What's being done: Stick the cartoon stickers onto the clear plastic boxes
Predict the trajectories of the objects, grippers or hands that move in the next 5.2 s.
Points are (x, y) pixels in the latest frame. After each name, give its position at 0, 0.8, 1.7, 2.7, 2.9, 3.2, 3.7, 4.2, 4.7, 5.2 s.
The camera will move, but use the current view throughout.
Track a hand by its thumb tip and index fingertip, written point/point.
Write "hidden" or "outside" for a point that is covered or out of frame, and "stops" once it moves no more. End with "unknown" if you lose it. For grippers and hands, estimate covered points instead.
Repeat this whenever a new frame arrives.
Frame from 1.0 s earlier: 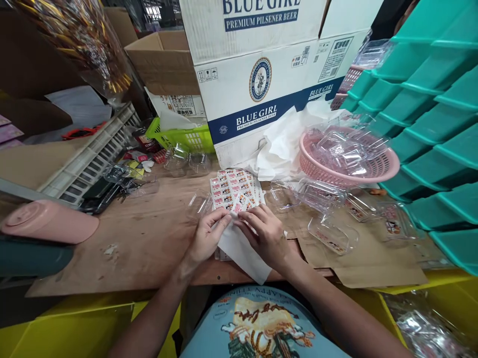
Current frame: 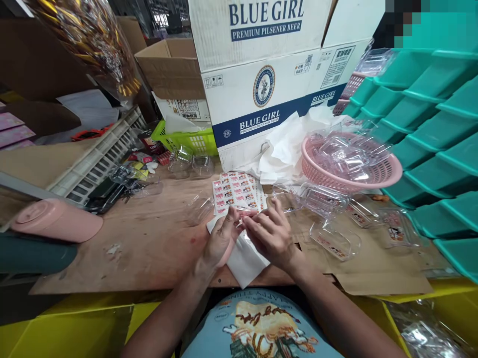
clear plastic box: (200, 207) (200, 207) (240, 223) (233, 222) (234, 223) (234, 221) (235, 222) (240, 218) (387, 207) (381, 212)
small cartoon sticker: (248, 213) (249, 213) (263, 164) (237, 226) (237, 226) (237, 224) (238, 225) (244, 221) hidden hidden
left hand: (232, 208)/(256, 215) (258, 250)/(259, 224) (222, 223)/(244, 226) (245, 234)/(247, 226) (245, 234)/(247, 225) (245, 234)/(246, 226) (238, 228)/(243, 226) (240, 224)/(245, 220) (250, 229)/(240, 206) (233, 223)/(227, 212)
right hand: (250, 229)/(244, 222) (257, 237)/(249, 217) (238, 242)/(264, 182) (284, 262)/(252, 226) (282, 258)/(252, 225) (280, 257)/(252, 225) (275, 253)/(251, 225) (252, 255)/(257, 221) (368, 219)/(385, 191) (374, 225)/(368, 210)

